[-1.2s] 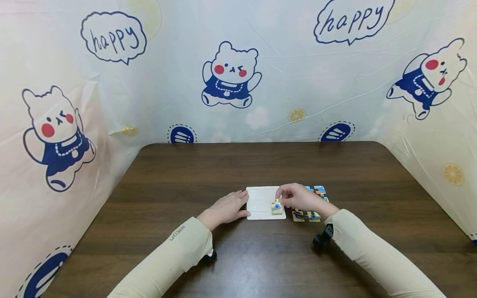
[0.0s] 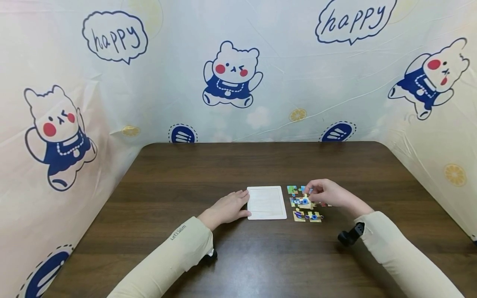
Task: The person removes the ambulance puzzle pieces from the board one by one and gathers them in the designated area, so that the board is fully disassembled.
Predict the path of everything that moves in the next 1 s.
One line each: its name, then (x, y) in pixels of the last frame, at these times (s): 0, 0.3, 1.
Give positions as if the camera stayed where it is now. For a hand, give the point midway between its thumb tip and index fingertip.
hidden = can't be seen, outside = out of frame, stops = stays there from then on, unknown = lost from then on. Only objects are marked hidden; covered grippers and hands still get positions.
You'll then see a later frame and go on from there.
yellow puzzle piece with blue wheel: (305, 202) (316, 205) (331, 215)
right hand: (301, 197) (312, 200) (325, 208)

